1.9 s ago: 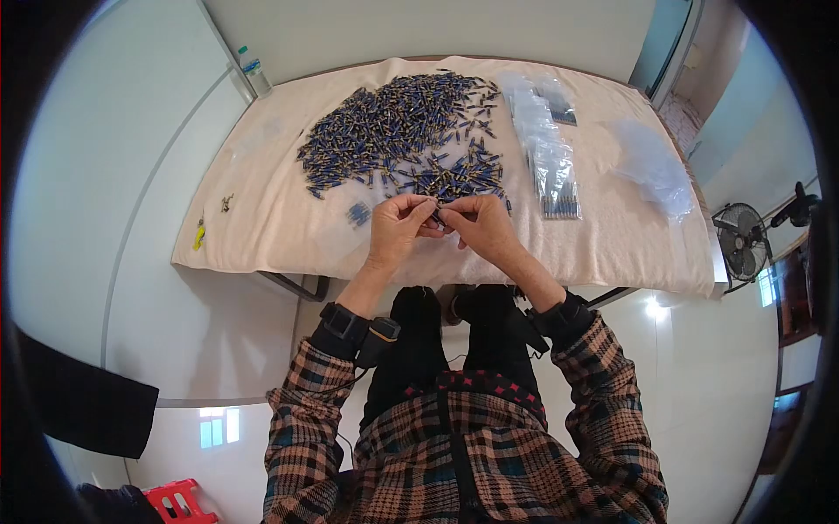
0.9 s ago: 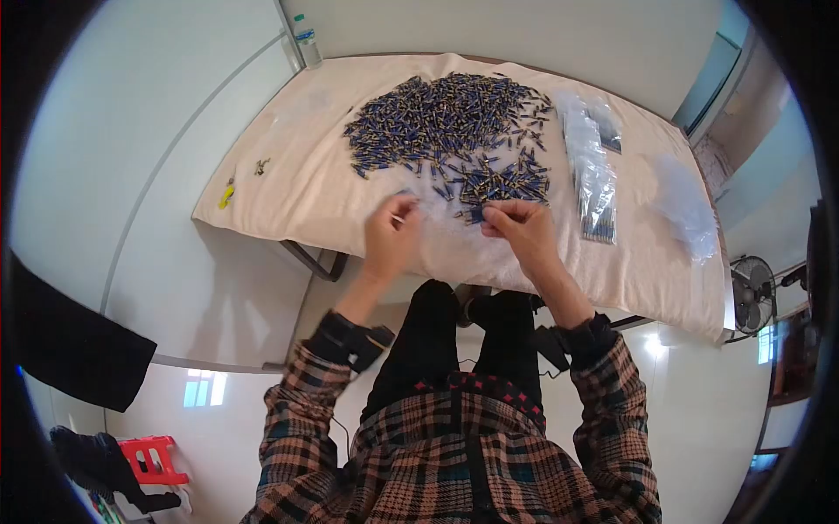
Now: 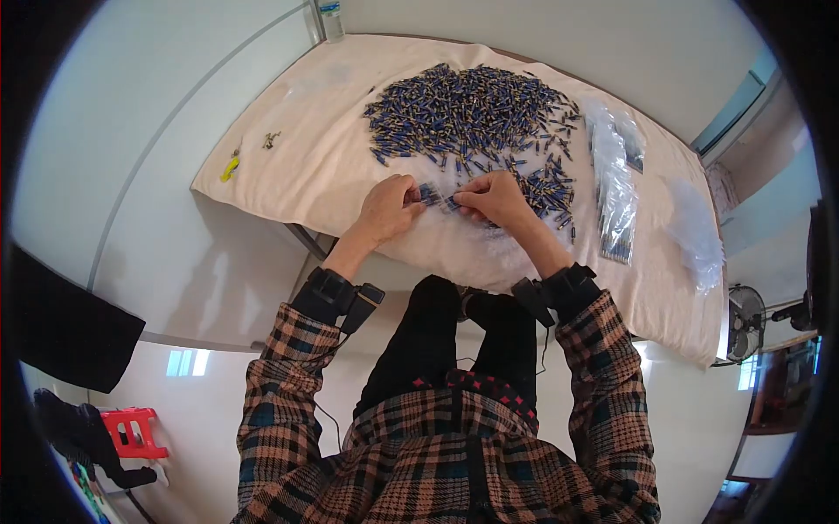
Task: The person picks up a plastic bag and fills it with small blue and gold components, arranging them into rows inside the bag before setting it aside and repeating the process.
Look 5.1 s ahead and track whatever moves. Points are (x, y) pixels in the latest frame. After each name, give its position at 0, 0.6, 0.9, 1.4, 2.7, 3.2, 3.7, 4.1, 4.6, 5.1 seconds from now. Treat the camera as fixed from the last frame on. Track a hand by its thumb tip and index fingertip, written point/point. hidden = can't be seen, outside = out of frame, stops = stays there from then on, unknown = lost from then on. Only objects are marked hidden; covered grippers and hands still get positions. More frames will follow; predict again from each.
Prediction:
left hand: (421, 208)/(412, 200) (418, 204)/(411, 199) (425, 203)/(415, 199) (426, 205)/(413, 199) (427, 216)/(414, 200) (431, 217)/(415, 203) stops
right hand: (457, 197)/(459, 199) (447, 203)/(448, 205) (450, 203)/(448, 196) (537, 196)/(533, 187) (464, 210)/(460, 201) (458, 225)/(459, 193) (453, 224)/(458, 189) (452, 218)/(459, 186) (447, 216)/(453, 184) (447, 216)/(450, 187)

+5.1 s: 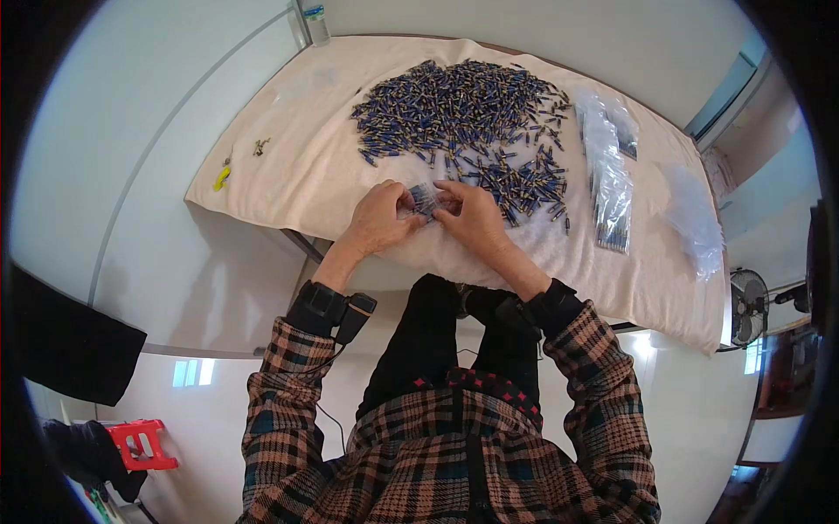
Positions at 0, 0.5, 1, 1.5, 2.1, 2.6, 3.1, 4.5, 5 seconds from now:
clear plastic zip bag: (423, 200) (422, 202) (423, 202) (422, 204) (421, 199) (420, 202) (415, 203) (411, 199) (407, 204)
left hand: (420, 222)/(407, 205) (415, 218)/(403, 205) (417, 216)/(405, 205) (419, 228)/(407, 209) (407, 188)/(404, 179) (413, 186)/(406, 187) (413, 187)/(412, 187) (403, 187)/(402, 186) (402, 188)/(403, 188)
right hand: (437, 213)/(439, 184) (439, 216)/(442, 183) (437, 216)/(437, 186) (437, 214)/(440, 190) (440, 210)/(442, 180) (434, 205)/(435, 177) (423, 207)/(425, 179) (427, 194)/(425, 174) (421, 190)/(419, 168)

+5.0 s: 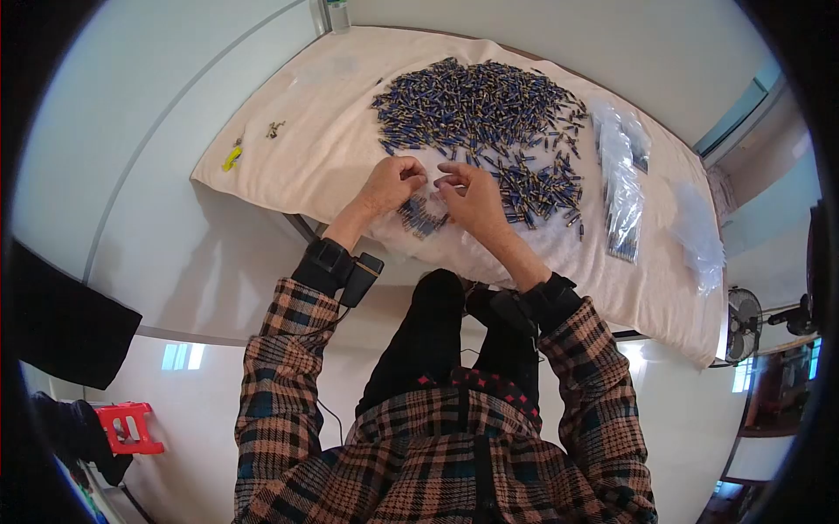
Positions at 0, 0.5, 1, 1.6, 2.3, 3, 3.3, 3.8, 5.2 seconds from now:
clear plastic zip bag: (427, 198) (422, 199) (427, 198) (427, 198) (430, 193) (422, 206) (427, 211) (401, 293) (396, 335)
left hand: (423, 181)/(423, 182) (423, 182)/(422, 182) (422, 180)/(421, 181) (421, 179)/(419, 180) (416, 184)/(415, 182) (412, 207)/(412, 205) (410, 230)/(410, 223) (405, 343)/(427, 312) (387, 368)/(404, 356)
right hand: (444, 185)/(442, 163) (441, 189)/(437, 166) (462, 191)/(451, 168) (449, 204)/(447, 171) (449, 193)/(443, 164) (448, 193)/(441, 162) (447, 206)/(433, 171) (431, 304)/(402, 263) (425, 356)/(412, 350)

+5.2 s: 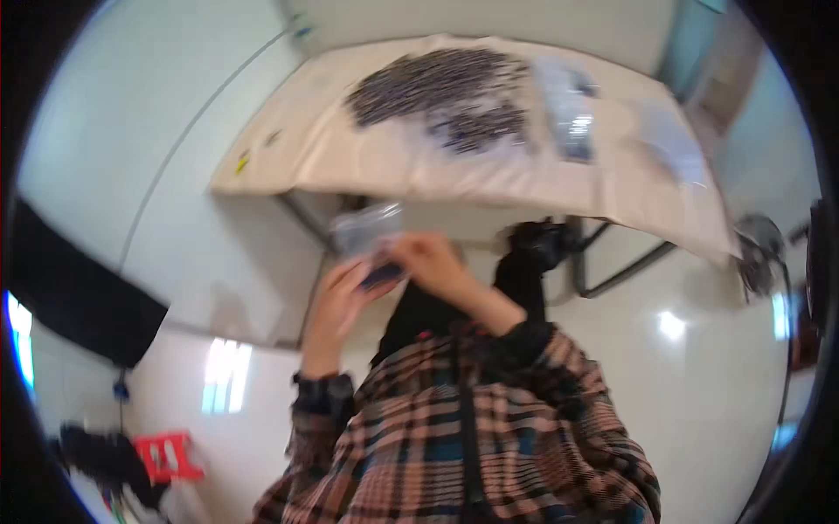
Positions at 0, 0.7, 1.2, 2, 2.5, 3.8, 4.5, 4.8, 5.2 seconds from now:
clear plastic zip bag: (371, 244) (425, 219) (615, 92) (582, 80) stops
clear plastic zip bag: hidden hidden hidden hidden hidden (674, 148) (573, 133) (419, 147) (410, 155)
left hand: (361, 264)/(377, 256) (426, 224)/(442, 221) (379, 173)/(381, 167) (384, 150)/(386, 146) (387, 152)/(388, 148) (389, 151)/(388, 149) (409, 151)/(408, 143) (411, 165)/(417, 167) (395, 174)/(397, 177)
right hand: (392, 248)/(383, 249) (450, 210)/(430, 213) (626, 79)/(610, 79) (607, 75)/(612, 68) (603, 99)/(610, 97) (642, 164)/(650, 159) (584, 136)/(569, 145) (452, 151)/(439, 165) (441, 163)/(435, 168)

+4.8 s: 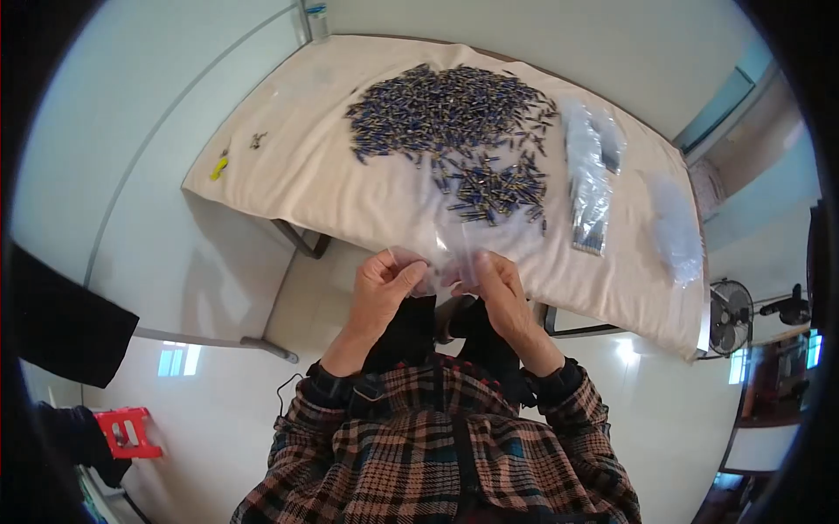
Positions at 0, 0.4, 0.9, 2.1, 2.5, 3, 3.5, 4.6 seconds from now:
clear plastic zip bag: (437, 259) (423, 256) (421, 266) (433, 268) (451, 272) (443, 276) (437, 268) (418, 200)
left hand: (422, 268)/(425, 260) (400, 264)/(400, 262) (413, 270)/(399, 254) (417, 286)/(411, 291) (440, 300)/(441, 300) (415, 260)/(404, 255) (399, 253)/(402, 264) (392, 193)/(390, 183)
right hand: (470, 259)/(452, 267) (452, 258)/(443, 256) (422, 273)/(440, 280) (449, 256)/(458, 249) (453, 256)/(461, 259) (447, 263)/(448, 278) (467, 255)/(467, 259) (541, 211)/(544, 191)

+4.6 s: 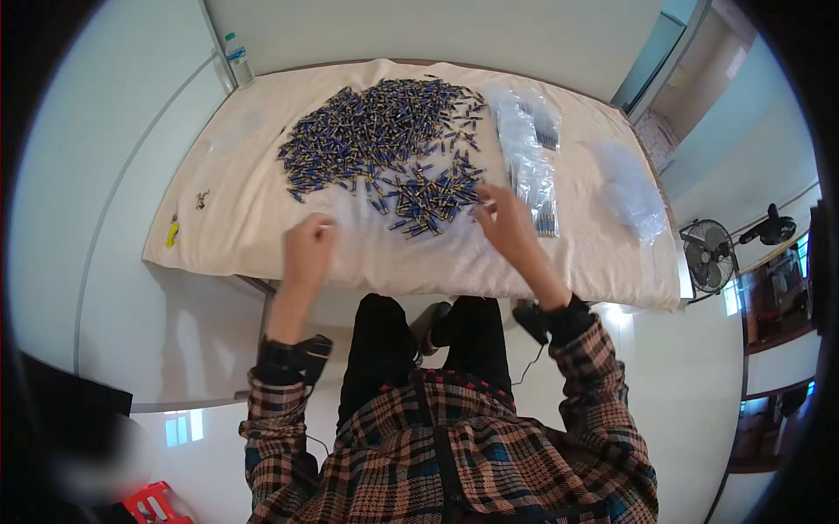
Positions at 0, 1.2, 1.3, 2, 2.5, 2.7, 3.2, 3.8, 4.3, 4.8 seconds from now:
small heap of blue and gold components: (431, 196) (439, 209) (440, 209) (442, 215) (445, 225) stops
few blue and gold components: hidden hidden hidden hidden (444, 197) (439, 193) (445, 187) (460, 192) (467, 194) (448, 198)
left hand: (330, 227)/(327, 217) (420, 218)/(423, 189) (421, 230)/(424, 199) (423, 214)/(431, 196) (428, 189)/(432, 187) (427, 183)/(434, 184) (434, 186)/(442, 185) (455, 196)/(458, 192) (447, 185)/(445, 189) (446, 185)/(445, 183)
right hand: (480, 209)/(480, 188) (454, 189)/(440, 172) (460, 185)/(446, 165) (445, 220)/(434, 200) (457, 206)/(450, 195) (455, 209)/(448, 194) (455, 198)/(452, 184) (466, 185)/(460, 187) (480, 182)/(478, 192) (449, 198)/(448, 205)

